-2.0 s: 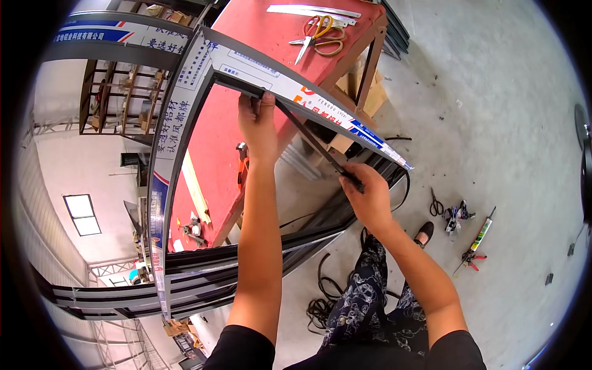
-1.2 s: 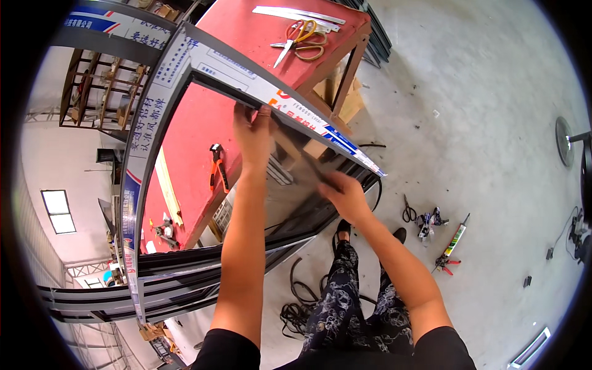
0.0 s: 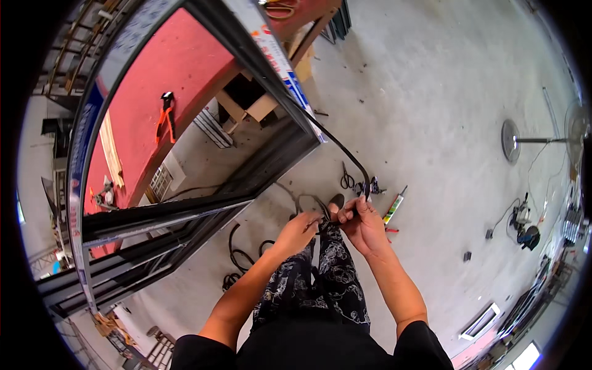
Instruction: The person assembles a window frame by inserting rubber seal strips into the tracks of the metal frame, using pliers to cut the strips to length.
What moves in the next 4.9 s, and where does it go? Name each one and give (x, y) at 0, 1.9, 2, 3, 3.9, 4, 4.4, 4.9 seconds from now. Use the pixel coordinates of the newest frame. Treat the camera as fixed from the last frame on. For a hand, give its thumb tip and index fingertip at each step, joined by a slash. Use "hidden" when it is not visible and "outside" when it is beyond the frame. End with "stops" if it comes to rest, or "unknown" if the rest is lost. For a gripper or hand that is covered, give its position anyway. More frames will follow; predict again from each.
black rubber seal strip: (364, 183) (338, 168) (338, 170) (330, 173) (322, 177) (321, 177) (322, 176) (312, 178)
left hand: (314, 227)/(320, 217) (201, 249)/(196, 244) (206, 245)/(201, 238) (243, 63)/(231, 48) (259, 78)/(248, 57) (259, 78)/(246, 57) (261, 77)/(250, 65) (263, 70)/(253, 61)
right hand: (365, 197)/(349, 208) (354, 188)/(358, 189) (350, 190)/(353, 190) (338, 200)/(339, 199) (324, 204)/(326, 202) (323, 204)/(325, 203) (320, 206)/(322, 204) (314, 207)/(315, 207)

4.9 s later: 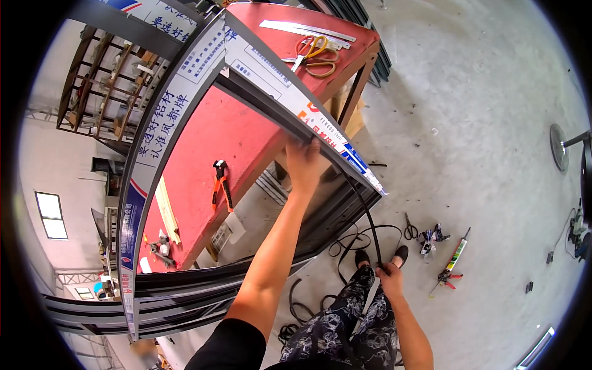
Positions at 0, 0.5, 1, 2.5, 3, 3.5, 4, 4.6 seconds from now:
black rubber seal strip: (376, 246) (380, 246) (376, 236) (373, 216) (375, 215) (378, 211) (381, 210) (377, 206)
left hand: (316, 139)/(304, 129) (325, 148)/(310, 133) (323, 153)/(309, 137) (322, 145)/(312, 136) (324, 146)/(315, 136) (328, 148)/(318, 139) (336, 156)/(322, 145) (342, 162)/(329, 152)
right hand: (378, 270)/(379, 269) (380, 268)/(381, 266) (375, 257)/(377, 254) (364, 203)/(363, 201) (363, 202)/(362, 200) (371, 201)/(368, 201) stops

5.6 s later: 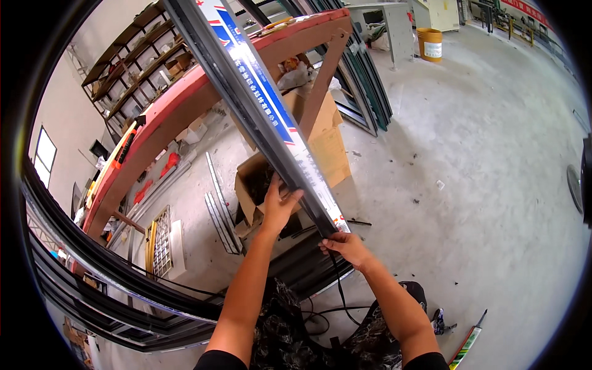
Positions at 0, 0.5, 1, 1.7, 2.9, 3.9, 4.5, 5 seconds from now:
black rubber seal strip: (331, 254) (330, 252) (328, 251) (338, 270) (338, 267) (338, 268) stops
left hand: (301, 189)/(284, 168) (310, 196)/(289, 173) (246, 99)/(234, 93) (316, 206)/(302, 192) (321, 222)/(308, 203) (327, 218)/(311, 202) (327, 217)/(316, 201) (327, 223)/(310, 204)
right hand: (324, 242)/(322, 245) (325, 236)/(323, 238) (325, 238)/(322, 242) (331, 260)/(335, 265) (329, 248)/(330, 253) (331, 249)/(333, 252) (331, 254)/(337, 253) (331, 256)/(338, 255)

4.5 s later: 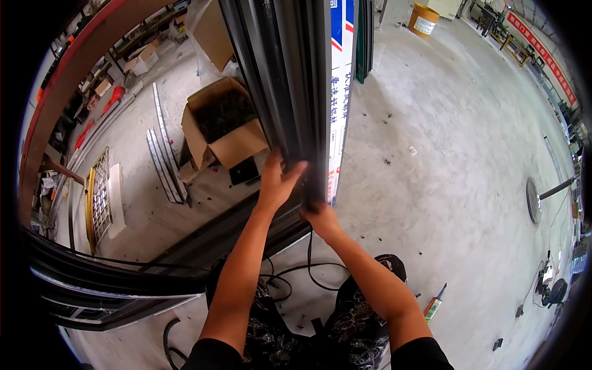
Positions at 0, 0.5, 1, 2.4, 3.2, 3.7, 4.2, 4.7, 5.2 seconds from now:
black rubber seal strip: (311, 231) (308, 233) (311, 249) (336, 232) (331, 281) (308, 276) (321, 262) stops
left hand: (307, 167)/(294, 146) (302, 174)/(284, 148) (305, 183)/(287, 157) (248, 257)/(234, 243) (296, 272)/(297, 266) (305, 238)/(308, 241) (307, 209)/(310, 213) (308, 212)/(311, 214) (307, 215)/(310, 217)
right hand: (302, 212)/(307, 210) (301, 214)/(307, 212) (305, 242)/(307, 244) (329, 217)/(330, 218) (322, 307)/(322, 309) (303, 295)/(302, 302) (317, 286)/(318, 284) (316, 286)/(316, 286) (323, 280)/(323, 279)

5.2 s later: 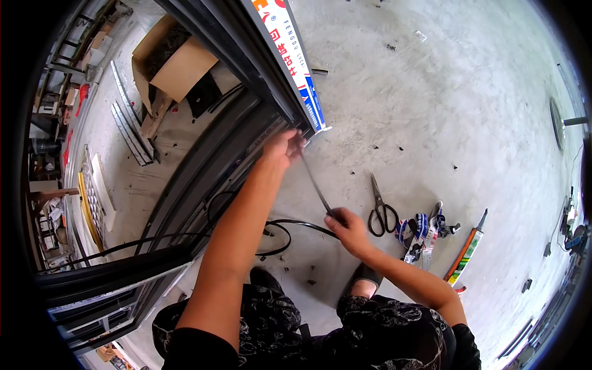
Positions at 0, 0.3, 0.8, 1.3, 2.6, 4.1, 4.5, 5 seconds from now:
black rubber seal strip: (318, 190) (336, 184) (321, 156) (328, 157) (326, 130) (304, 117) (326, 133) (346, 125)
orange-handled cutting pliers: hidden hidden hidden hidden hidden hidden (366, 164) (348, 173)
left hand: (294, 129)/(298, 132) (313, 152)/(317, 154) (322, 161)/(325, 166) (330, 162)/(329, 170) (312, 147)/(307, 135) (281, 130)/(280, 123) (306, 139)/(306, 138) (318, 139)/(317, 136)
right hand: (329, 219)/(331, 216) (351, 179)/(351, 173) (330, 162)/(326, 158) (338, 167)/(333, 161) (331, 145)/(336, 138) unknown

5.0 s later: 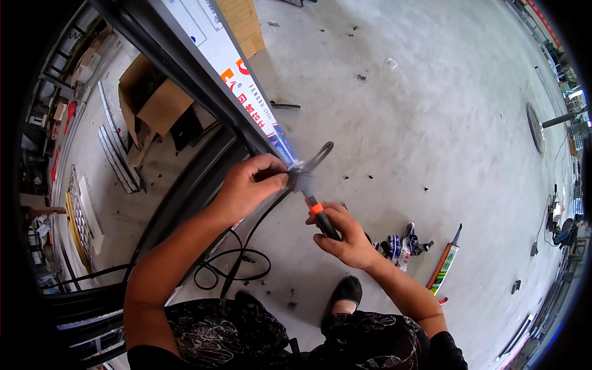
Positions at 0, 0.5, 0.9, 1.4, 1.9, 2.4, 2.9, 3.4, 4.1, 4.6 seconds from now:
black rubber seal strip: (310, 166) (300, 174) (303, 177) (301, 178) (304, 178) (286, 181) (296, 190) (275, 190) (273, 192) (263, 193)
orange-handled cutting pliers: (314, 207) (311, 209) (316, 211) (315, 211) (316, 212) (314, 254) stops
left hand: (284, 179)/(285, 177) (279, 184)/(277, 182) (285, 185)/(285, 182) (280, 187)/(283, 179) (282, 182)/(279, 180) (276, 182)/(271, 178) (245, 174)/(239, 166) (241, 122)/(236, 122) (242, 133)/(240, 132) (237, 134)/(239, 133)
right hand: (319, 241)/(311, 222) (311, 233)/(314, 215) (316, 231)/(320, 215) (316, 232)/(328, 221) (323, 226)/(331, 223) (319, 228)/(325, 214) (301, 201)/(298, 207) (275, 184)/(271, 192) (275, 183)/(268, 188) (267, 181)/(260, 185)

